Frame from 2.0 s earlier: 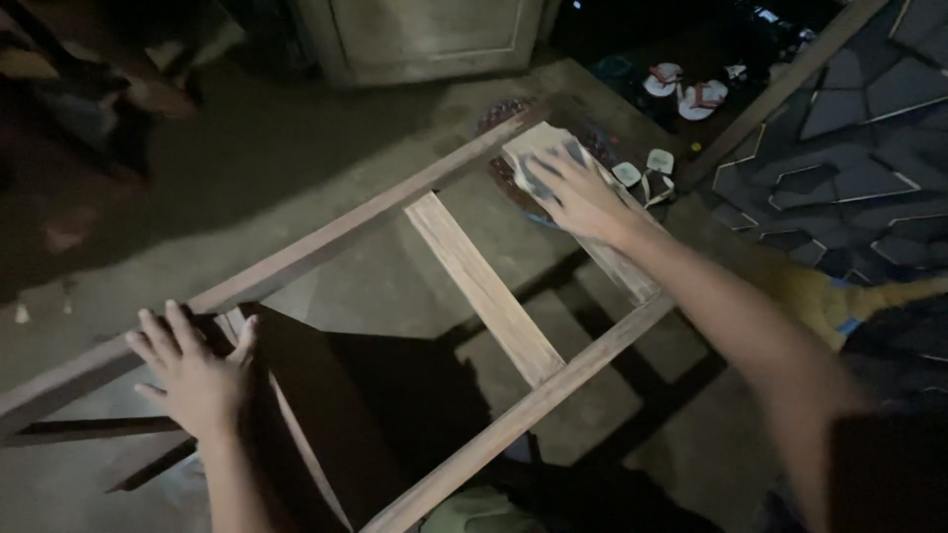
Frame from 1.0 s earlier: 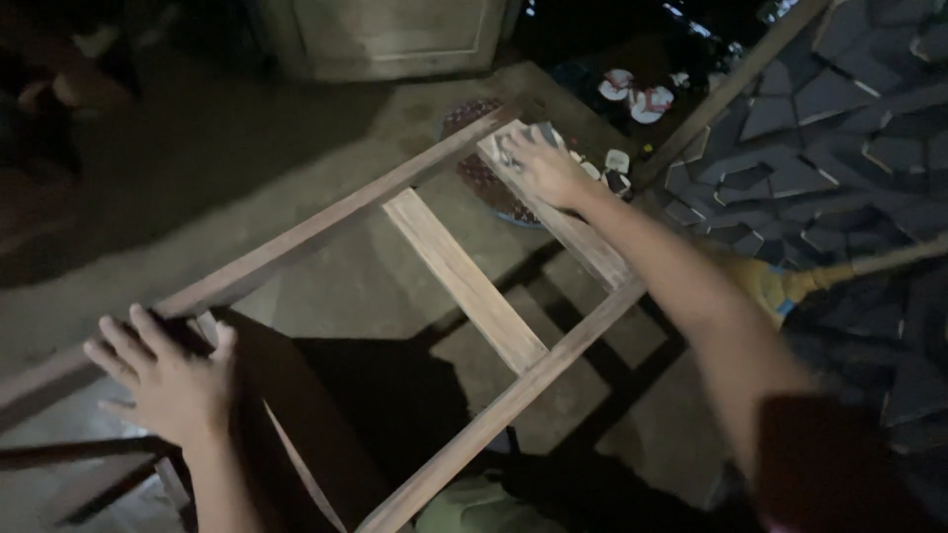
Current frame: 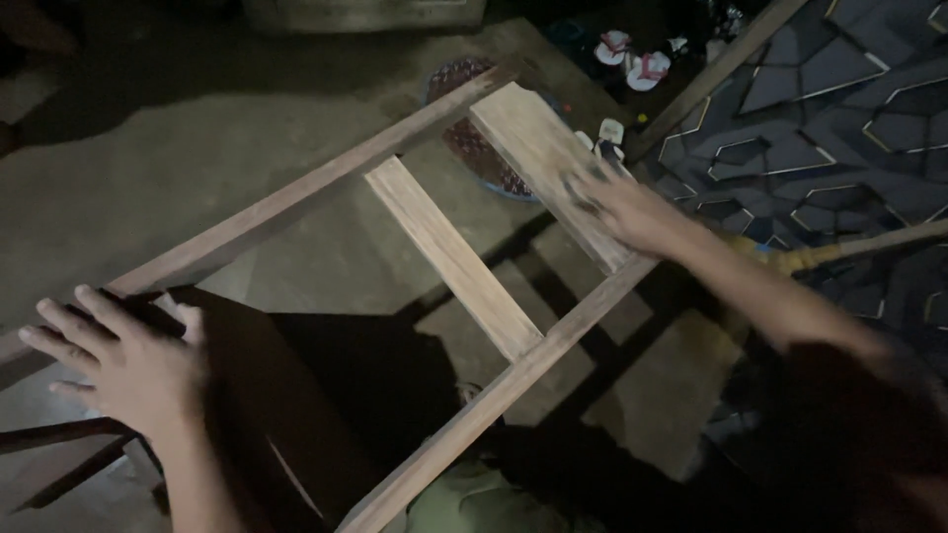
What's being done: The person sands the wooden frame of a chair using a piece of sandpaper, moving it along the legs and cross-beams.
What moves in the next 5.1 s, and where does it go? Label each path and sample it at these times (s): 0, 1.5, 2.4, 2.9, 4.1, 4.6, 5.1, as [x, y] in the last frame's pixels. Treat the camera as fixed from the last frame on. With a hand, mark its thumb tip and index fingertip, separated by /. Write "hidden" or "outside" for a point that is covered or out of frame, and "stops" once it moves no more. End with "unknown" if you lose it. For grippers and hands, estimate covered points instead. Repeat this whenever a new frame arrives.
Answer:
wooden chair frame: [452, 259] [457, 262] [466, 264] [488, 305] [442, 253] [449, 238] [451, 262]
dark piece of sandpaper: [592, 182] [511, 93] [419, 122] [434, 225] [495, 305] [532, 319] [643, 250]
left hand: [167, 305]/[79, 294] [187, 320]/[93, 294] [201, 316]/[103, 288] [185, 315]/[95, 286] [210, 308]/[102, 283] [214, 315]/[112, 283] [211, 517]/outside
right hand: [600, 207]/[563, 171] [497, 113]/[495, 66] [402, 156]/[378, 121] [445, 256]/[401, 225] [502, 334]/[477, 304] [561, 345]/[513, 330] [653, 260]/[620, 260]

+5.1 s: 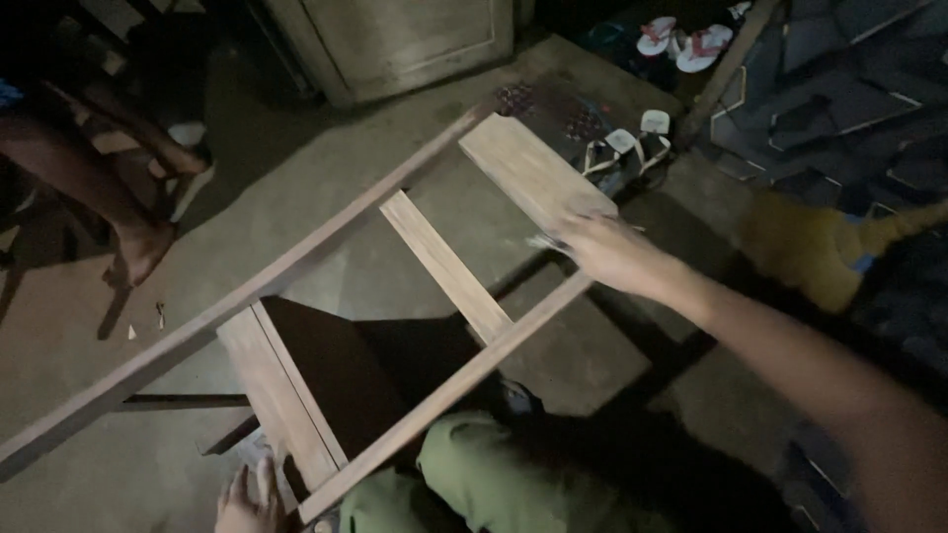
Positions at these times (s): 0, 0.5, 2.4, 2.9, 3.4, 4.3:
dark piece of sandpaper: [570, 237] [505, 152] [590, 216] [557, 153] [586, 186] [584, 219]
left hand: [263, 447]/[246, 474] [286, 455]/[272, 462] unknown
right hand: [577, 244]/[554, 248] [496, 172]/[482, 164] [610, 248]/[558, 232] [561, 171]/[551, 155] [576, 217]/[553, 196] [622, 182]/[638, 203]

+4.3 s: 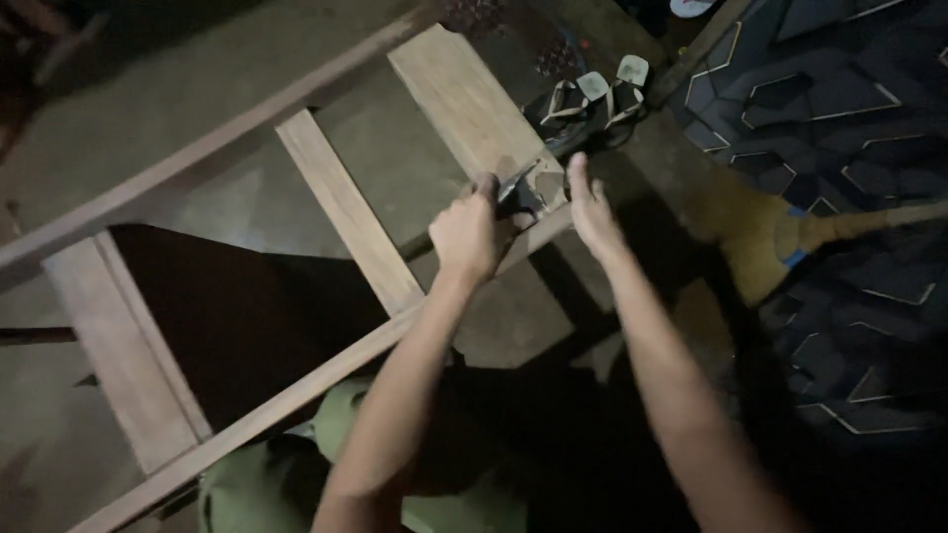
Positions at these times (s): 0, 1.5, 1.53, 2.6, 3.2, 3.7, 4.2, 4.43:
wooden chair frame: [350, 212] [345, 209] [344, 209] hidden [400, 260] [383, 263] [381, 249] [394, 278]
dark piece of sandpaper: [526, 192] [370, 269] [374, 271] [339, 202] [339, 196] [276, 145] [276, 126] [306, 169]
left hand: [513, 232]/[494, 197] [369, 275]/[351, 258] [371, 277]/[357, 258] [394, 214]/[362, 175] [390, 220]/[361, 173] [361, 154]/[310, 122] [364, 135]/[296, 101] [384, 191]/[327, 149]
right hand: [574, 158]/[591, 180] [543, 170]/[553, 145] [540, 164]/[551, 136] unknown

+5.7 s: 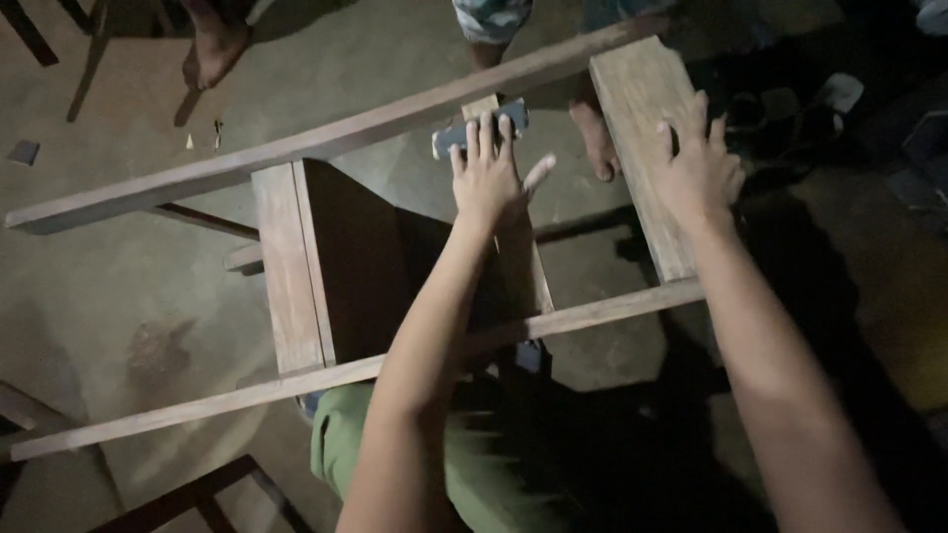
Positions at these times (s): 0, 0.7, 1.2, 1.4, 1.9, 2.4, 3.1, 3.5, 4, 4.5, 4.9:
wooden chair frame: [518, 252] [517, 250] [492, 177] [513, 239] [505, 217] [519, 219] [498, 192] [508, 227] [501, 211] [503, 215] [501, 202]
dark piece of sandpaper: [480, 129] [476, 119] [488, 230] [474, 138] [453, 234] [211, 336] [212, 348] [286, 317] [286, 270] [288, 260] [283, 334]
left hand: [552, 158]/[504, 115] [532, 173]/[499, 109] [558, 277]/[518, 214] [528, 168]/[503, 122] [439, 272]/[427, 216] [200, 330]/[195, 349] [214, 350]/[207, 358] [277, 329]/[272, 315] [315, 289]/[293, 259] [335, 279]/[299, 243] [345, 332]/[307, 309]
right hand: [664, 125]/[702, 92] [661, 131]/[701, 101] [659, 126]/[700, 95] [656, 133]/[699, 101] [616, 167]/[707, 100] [612, 182]/[711, 109] [588, 145]/[674, 64] [421, 177]/[460, 106] [445, 185]/[459, 113] [451, 175]/[471, 106] [448, 166]/[483, 97]

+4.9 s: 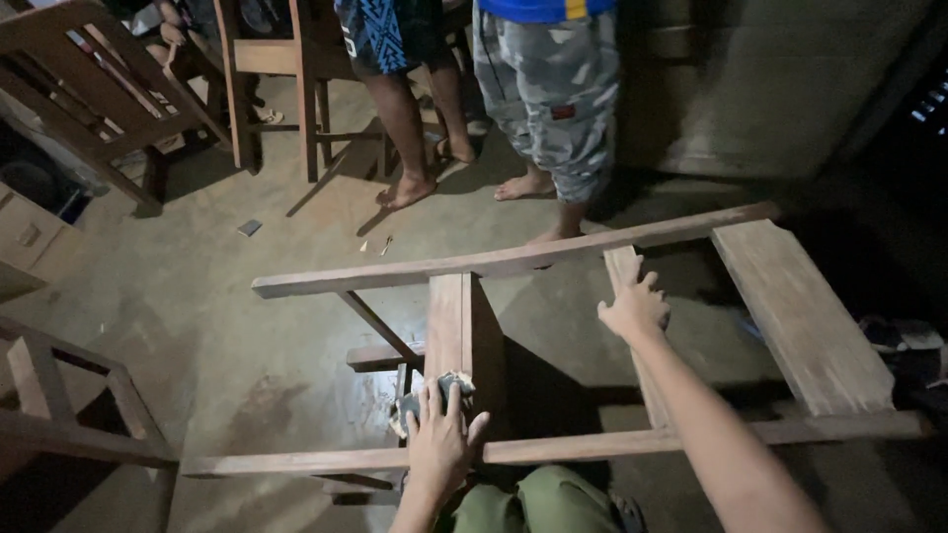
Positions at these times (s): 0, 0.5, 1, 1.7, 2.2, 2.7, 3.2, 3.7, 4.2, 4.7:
dark piece of sandpaper: [432, 400] [451, 301] [450, 292] [446, 288] [445, 291] [452, 292] [452, 295] [445, 326] [441, 304] [422, 410]
left hand: [486, 414]/[455, 385] [485, 315]/[468, 288] [484, 306]/[468, 280] [487, 302]/[465, 279] [485, 309]/[462, 281] [494, 312]/[472, 283] [498, 314]/[465, 285] [494, 355]/[463, 317] [489, 316]/[460, 291] [489, 411]/[465, 395]
right hand: [601, 301]/[644, 256] [601, 301]/[642, 259] [607, 299]/[648, 256] [614, 290]/[648, 267] [615, 285]/[638, 265] [606, 284]/[635, 278] [611, 285]/[636, 271] [610, 284]/[633, 273] [608, 291]/[621, 300] [609, 288]/[643, 256]

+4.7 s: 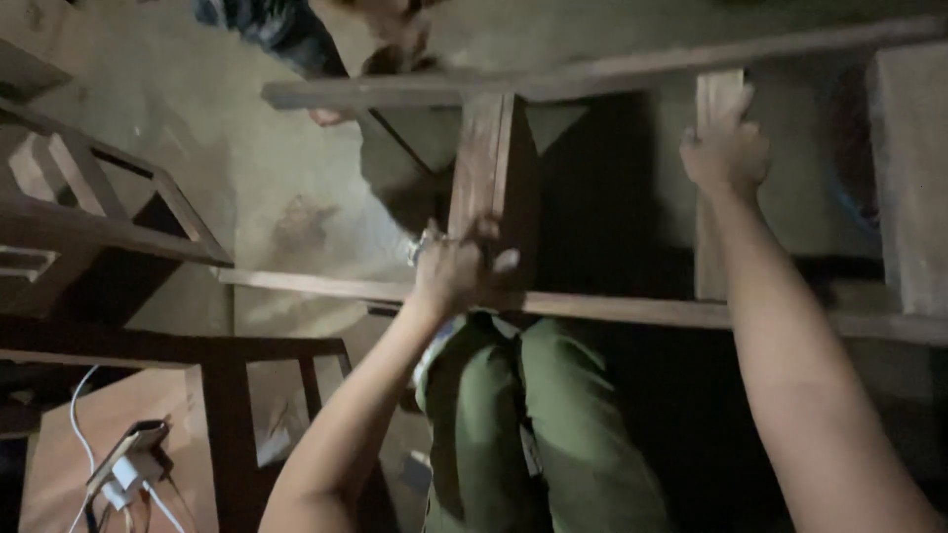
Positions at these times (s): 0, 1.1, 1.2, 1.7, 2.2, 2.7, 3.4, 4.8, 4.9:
wooden chair frame: [717, 200] [723, 209] [727, 203] [742, 205] [733, 200] [738, 197] [727, 210] [717, 208] [709, 207]
dark piece of sandpaper: [444, 249] [574, 67] [510, 67] [488, 67] [400, 64] [290, 79] [290, 90] [404, 75] [477, 61]
left hand: [517, 259]/[493, 237] [595, 84]/[588, 51] [522, 84]/[523, 68] [516, 97]/[517, 58] [428, 86]/[412, 54] [330, 87]/[299, 67] [321, 131]/[294, 77] [436, 79]/[405, 65] [501, 95]/[481, 62]
right hand: [694, 126]/[756, 85] [695, 127]/[754, 93] [703, 124]/[761, 86] [706, 132]/[768, 96] [693, 133]/[754, 96] [699, 124]/[764, 79] [692, 134]/[753, 109] [698, 126]/[706, 140] [701, 125]/[745, 104]

